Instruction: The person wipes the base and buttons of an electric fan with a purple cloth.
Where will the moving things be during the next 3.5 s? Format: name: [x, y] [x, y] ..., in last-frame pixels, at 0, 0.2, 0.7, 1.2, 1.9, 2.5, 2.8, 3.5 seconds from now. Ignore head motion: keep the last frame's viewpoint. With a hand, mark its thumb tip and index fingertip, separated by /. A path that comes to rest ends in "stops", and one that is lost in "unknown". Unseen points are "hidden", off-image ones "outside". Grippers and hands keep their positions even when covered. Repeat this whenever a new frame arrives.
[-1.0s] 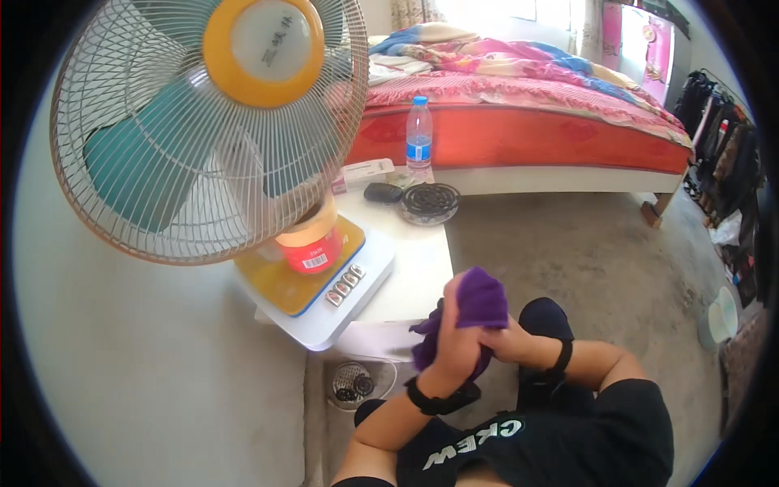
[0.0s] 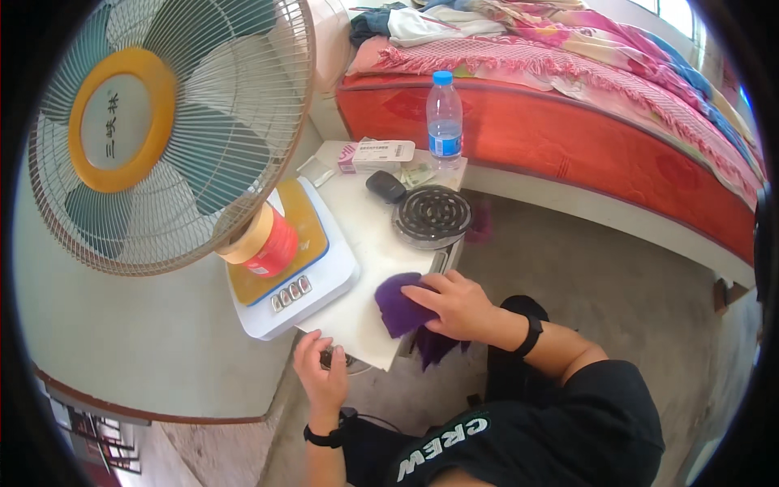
purple cloth: [408, 309] [430, 320] [484, 248] [475, 283] [479, 260] [414, 253] [449, 254] [408, 251]
round tray with black mosquito coil: [431, 215] [431, 215] [421, 219] [392, 246] [348, 344] [344, 339] [361, 333] hidden
small black case: [386, 186] [386, 186] [386, 186] [386, 186] [386, 186] [386, 186] [386, 186] [365, 206]
left hand: [338, 346]/[330, 340] [375, 316]/[368, 308] [426, 237]/[439, 243] [400, 285]/[411, 282] [347, 380]/[365, 373] [355, 373]/[375, 381] [434, 364]/[433, 369] [372, 192]/[351, 174]
right hand: [427, 322]/[404, 292] [452, 326]/[430, 297] [485, 235]/[468, 197] [471, 276]/[443, 230] [471, 236]/[459, 204] [398, 259]/[381, 236] [449, 257]/[429, 235] [419, 266]/[404, 243]

